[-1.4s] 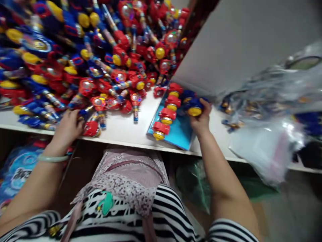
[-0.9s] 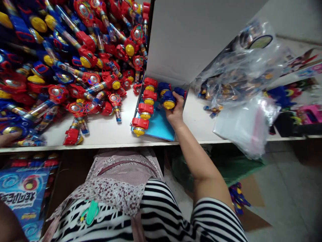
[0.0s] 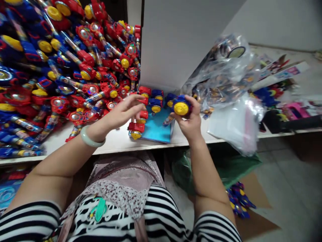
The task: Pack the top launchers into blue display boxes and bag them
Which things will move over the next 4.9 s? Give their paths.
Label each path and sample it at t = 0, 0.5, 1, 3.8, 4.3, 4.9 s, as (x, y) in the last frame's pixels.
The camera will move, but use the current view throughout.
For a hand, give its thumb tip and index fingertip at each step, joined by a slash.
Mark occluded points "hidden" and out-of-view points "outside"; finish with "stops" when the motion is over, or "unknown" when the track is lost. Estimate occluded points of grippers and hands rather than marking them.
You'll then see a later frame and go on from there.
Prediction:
blue top launcher: (181, 108) (172, 110) (174, 108) (170, 107) stops
blue top launcher: hidden hidden hidden (30, 103) (181, 128) (159, 135)
left hand: (144, 102)/(145, 103) (126, 108)/(125, 105) (111, 109)/(110, 107) (54, 129)/(47, 122) (119, 130)/(121, 120) (91, 104)/(88, 104)
right hand: (168, 115)/(178, 96) (170, 115)/(174, 105) (171, 113)/(177, 102) (155, 124)/(155, 111) (164, 133)/(186, 119) (156, 139)/(160, 130)

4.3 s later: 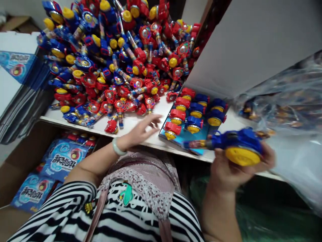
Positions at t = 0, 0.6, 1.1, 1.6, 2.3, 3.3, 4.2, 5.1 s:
blue top launcher: (237, 147) (194, 145) (191, 140) stops
red top launcher: hidden hidden (179, 104) (197, 119) (219, 136) (212, 131) stops
red top launcher: hidden hidden hidden hidden (154, 81) (267, 151) (218, 153) (210, 148)
left hand: (158, 128)/(162, 119) (135, 98)/(133, 97) (150, 109)/(150, 106) (150, 99)/(146, 93) (147, 95)/(142, 98) (188, 139)/(188, 151) (177, 131)/(179, 128) (153, 118)/(153, 117)
right hand: (209, 146)/(248, 138) (188, 148)/(198, 140) (188, 134)/(211, 111) unknown

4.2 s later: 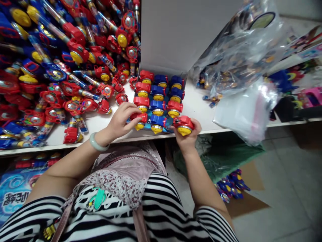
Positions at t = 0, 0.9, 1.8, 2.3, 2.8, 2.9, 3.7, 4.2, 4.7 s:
red top launcher: (184, 126) (175, 124) (174, 125) (175, 122) stops
blue display box: (158, 108) (158, 108) (158, 108) (158, 108) (158, 108) (158, 108) (164, 95) (163, 97) (161, 95)
left hand: (142, 117)/(142, 113) (121, 109)/(120, 108) (176, 107)/(181, 106) (163, 118)/(165, 110) (155, 100)/(156, 100) (135, 72)/(141, 80) (151, 58)/(148, 34) (144, 89)/(143, 71) (137, 106)/(140, 84)
right hand: (168, 129)/(184, 119) (178, 125)/(178, 116) (177, 123)/(173, 117) (180, 120)/(174, 113) (188, 118)/(184, 111) (209, 101)/(205, 94) (198, 73)/(203, 57) (190, 103)/(190, 83) (183, 113)/(184, 93)

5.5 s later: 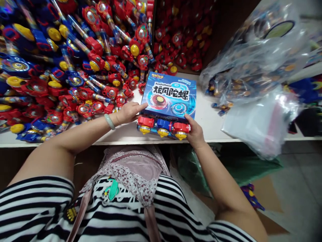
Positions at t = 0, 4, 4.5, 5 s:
blue display box: (169, 102) (157, 118) stops
clear plastic bag: hidden (277, 121) (238, 108) (182, 90)
right hand: (182, 126)/(182, 113) (263, 107)/(255, 113) unknown

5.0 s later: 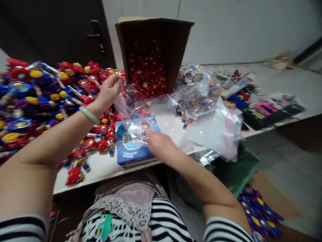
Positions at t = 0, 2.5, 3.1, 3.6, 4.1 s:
clear plastic bag: (148, 118) (135, 98) (130, 97) (134, 104) (134, 105)
left hand: (124, 80)/(125, 84) (126, 118)/(126, 122) (124, 121)/(122, 118) (120, 124)/(118, 122) (117, 116)/(116, 119)
right hand: (144, 140)/(142, 135) (147, 121)/(148, 123) unknown

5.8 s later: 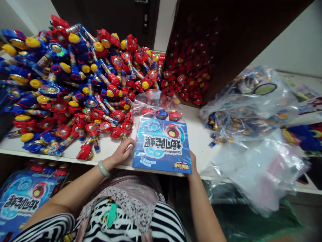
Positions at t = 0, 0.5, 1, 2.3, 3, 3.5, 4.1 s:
clear plastic bag: (160, 128) (160, 140) (158, 153) (149, 159) (147, 164) (149, 170) (142, 170)
left hand: (133, 146)/(134, 147) (129, 156)/(131, 158) (127, 170)/(127, 161) (110, 171)/(104, 166) (100, 174)/(99, 168) (104, 186)/(99, 175) (92, 169)/(98, 168)
right hand: (182, 148)/(179, 149) (181, 166)/(178, 161) (173, 178)/(180, 172) (173, 198)/(182, 194) (174, 205)/(187, 195) (183, 209)/(189, 211) (189, 207)/(197, 217)

